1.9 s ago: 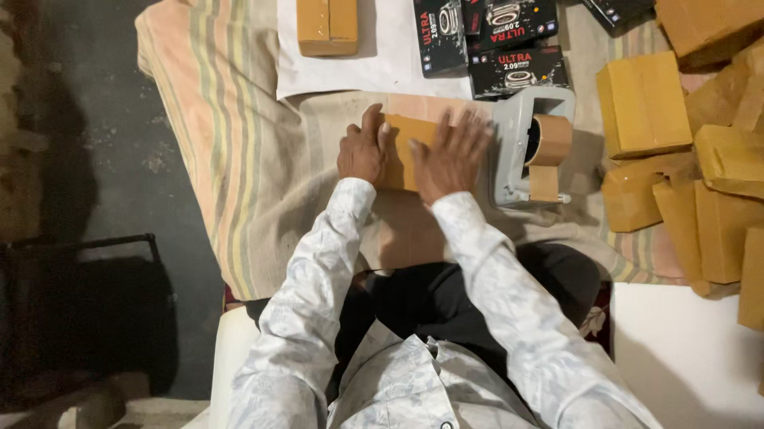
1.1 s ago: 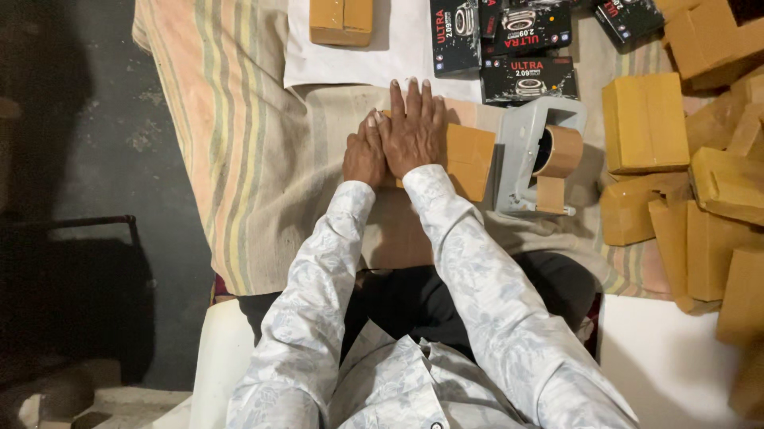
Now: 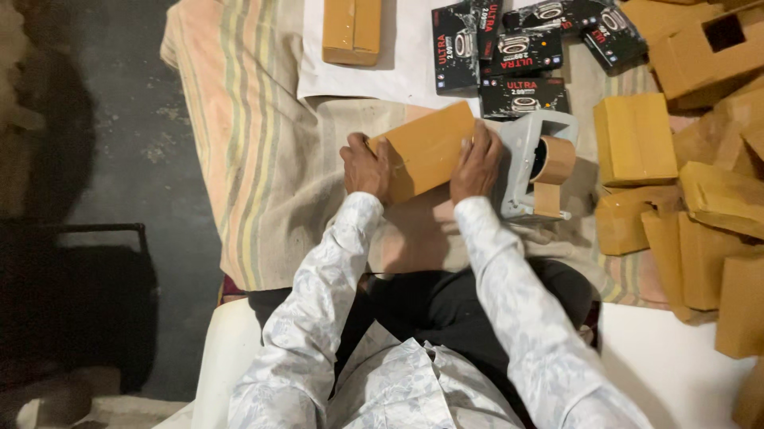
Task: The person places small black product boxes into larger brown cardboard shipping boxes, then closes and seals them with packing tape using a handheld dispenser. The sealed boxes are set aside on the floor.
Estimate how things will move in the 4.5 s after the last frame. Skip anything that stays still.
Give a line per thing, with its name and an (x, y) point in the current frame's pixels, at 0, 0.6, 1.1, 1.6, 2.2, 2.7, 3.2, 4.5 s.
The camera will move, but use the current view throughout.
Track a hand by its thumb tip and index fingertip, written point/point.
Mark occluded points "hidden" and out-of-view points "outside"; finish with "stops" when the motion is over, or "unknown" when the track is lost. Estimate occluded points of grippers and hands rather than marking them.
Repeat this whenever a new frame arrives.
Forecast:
sealed brown cardboard box: (424, 151) (422, 131) (432, 49) (402, 9) (393, 6) stops
brown cardboard shipping box: (707, 54) (707, 54) (707, 54) (707, 54) (707, 54) (707, 54) (707, 54) (388, 181)
left hand: (384, 141)/(366, 137) (400, 167)/(375, 172) (405, 84)/(403, 103) (385, 33)/(383, 42) (454, 157)/(449, 162) (455, 176)/(449, 177) (451, 177)/(445, 178) (309, 159)/(336, 149)
right hand: (467, 142)/(481, 122) (414, 214)/(434, 184) (435, 251)/(432, 243) (429, 251)/(428, 241) (455, 268)/(463, 272) (576, 242)/(570, 256) (619, 144)/(625, 139) (505, 173)/(501, 162)

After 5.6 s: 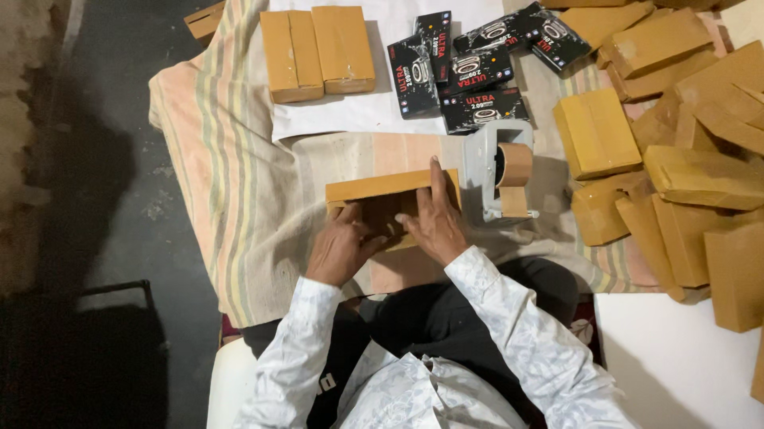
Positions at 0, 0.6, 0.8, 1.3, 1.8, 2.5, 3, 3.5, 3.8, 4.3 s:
brown cardboard shipping box: (392, 209) (383, 207) (374, 203) (393, 201) (411, 223) (426, 191) (420, 180) (418, 178) (409, 182) (397, 178)
black ULTRA product box: (413, 75) (413, 75) (413, 75) (413, 75) (410, 71) (489, 65) (408, 179) (409, 184) (415, 188) (404, 186)
left hand: (382, 240)/(370, 228) (342, 202)/(342, 197) (330, 199)/(331, 178) (350, 195)/(322, 163) (333, 190)/(315, 161) (376, 197)/(338, 144) (382, 213)/(339, 156) (394, 210)/(378, 173) (401, 217)/(401, 157) (391, 185)/(392, 174)
right hand: (401, 215)/(423, 193) (409, 180)/(423, 185) (409, 177)/(422, 178) (428, 140)/(432, 140) (409, 101)/(440, 65) (540, 39)/(552, 27) (433, 144)/(440, 138) (425, 171)/(448, 154) (426, 169)/(443, 156) (452, 174)/(459, 156)

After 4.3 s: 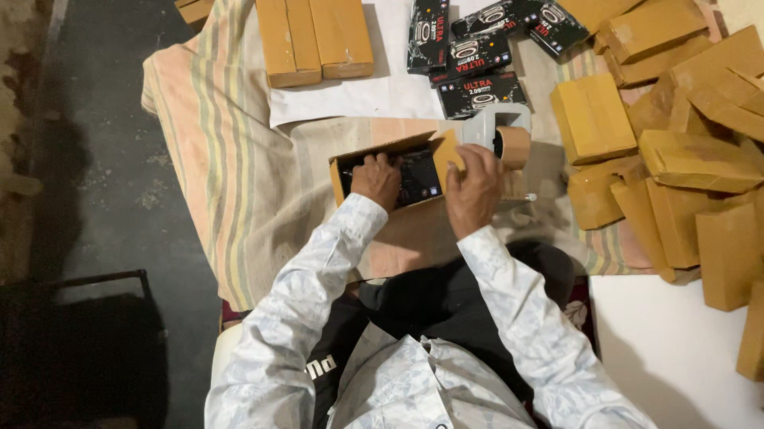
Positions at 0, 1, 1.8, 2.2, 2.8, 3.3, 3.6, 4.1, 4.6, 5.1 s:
brown cardboard shipping box: (396, 174) (382, 182) (404, 169) (414, 169) (415, 171) (411, 172) (408, 173) (408, 171) stops
black ULTRA product box: (403, 179) (390, 186) (417, 168) (417, 168) (417, 168) hidden hidden hidden hidden hidden
left hand: (391, 178)/(391, 167) (391, 195)/(386, 175) (368, 168)/(345, 143) (391, 182)/(387, 174) (422, 175)/(403, 130) (425, 192)/(420, 152) (432, 212)/(427, 159) (472, 218)/(444, 149) (490, 212)/(454, 145) (487, 212)/(451, 146)
right hand: (451, 166)/(458, 149) (405, 202)/(418, 181) (428, 201)/(441, 196) (434, 206)/(446, 199) (442, 186)/(464, 161) (427, 184)/(451, 153) (426, 189)/(446, 156) (521, 186)/(522, 189) (504, 185)/(502, 193) (508, 178)/(505, 185)

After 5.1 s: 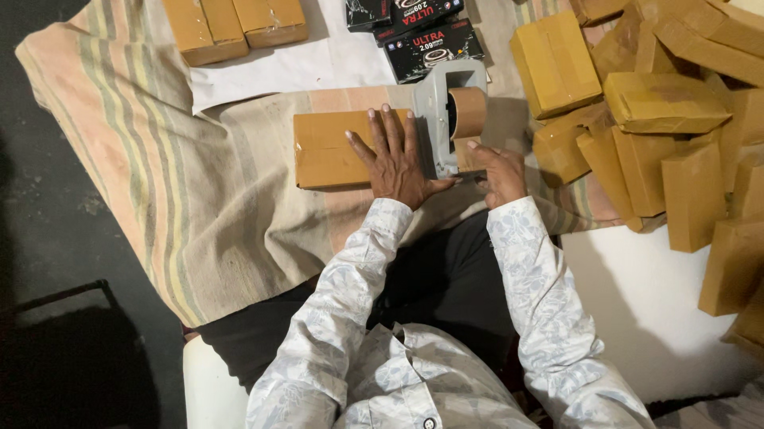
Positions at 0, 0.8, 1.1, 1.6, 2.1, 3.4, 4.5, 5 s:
piece of brown packing tape: hidden (477, 189) (472, 192) (467, 206) (423, 195) (360, 151) hidden hidden
left hand: (454, 185)/(406, 112) (453, 188)/(406, 114) (454, 188)/(405, 116) (451, 194)/(411, 118) (373, 194)/(338, 132) (335, 151)/(359, 134) (309, 125)/(296, 100) (328, 130)/(318, 108)
right hand: (474, 143)/(471, 151) (484, 186)/(482, 191) (476, 190)/(473, 192) (468, 205)/(466, 203) (437, 217)/(428, 202) (389, 155)/(380, 157) (311, 128)/(310, 88) (361, 119)/(375, 85)

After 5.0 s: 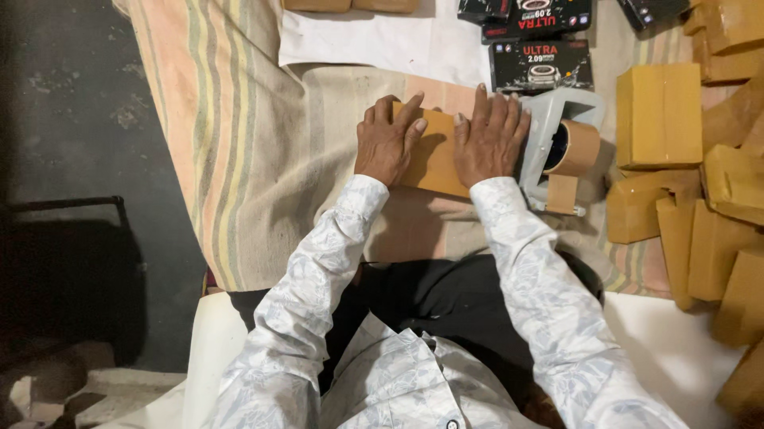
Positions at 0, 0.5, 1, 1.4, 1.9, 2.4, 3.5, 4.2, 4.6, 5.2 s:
brown cardboard shipping box: (439, 151) (451, 155) (462, 161) (454, 154) (454, 160) (453, 157) (457, 161) (448, 148) (443, 133) (434, 164)
left hand: (423, 124)/(417, 95) (414, 117)/(406, 99) (460, 202)/(425, 127) (423, 191)/(405, 138) (422, 191)/(409, 144) (446, 144)/(424, 103) (460, 135)/(416, 103) (437, 126)/(392, 122) (445, 145)/(396, 147) (451, 181)/(432, 144)
right hand: (457, 120)/(482, 88) (409, 136)/(423, 92) (471, 192)/(511, 161) (449, 195)/(486, 157) (438, 200)/(478, 154) (415, 149)/(433, 102) (476, 164)/(519, 143) (485, 141)/(510, 121) (481, 79)/(497, 58) (457, 189)/(476, 153)

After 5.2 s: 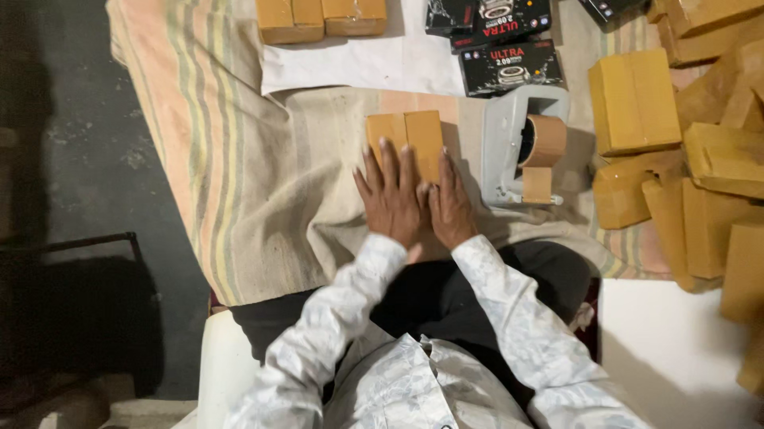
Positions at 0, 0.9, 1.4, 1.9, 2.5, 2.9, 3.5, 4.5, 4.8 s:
brown cardboard shipping box: (407, 164) (403, 157) (407, 150) (421, 141) (424, 137) (426, 132) (424, 141) (426, 145) (435, 155)
left hand: (425, 179)/(403, 145) (357, 128)/(337, 114) (360, 125)/(341, 113) (400, 123)/(385, 91) (385, 108)/(374, 92) (390, 107)/(379, 101) (412, 128)/(394, 90) (406, 188)/(395, 108) (394, 187)/(391, 120)
right hand: (433, 186)/(446, 150) (449, 117)/(451, 103) (446, 162)/(476, 135) (442, 138)/(473, 103) (435, 115)/(462, 82) (396, 108)/(413, 84) (403, 165)/(408, 107) (436, 187)/(445, 106) (444, 187)/(451, 120)

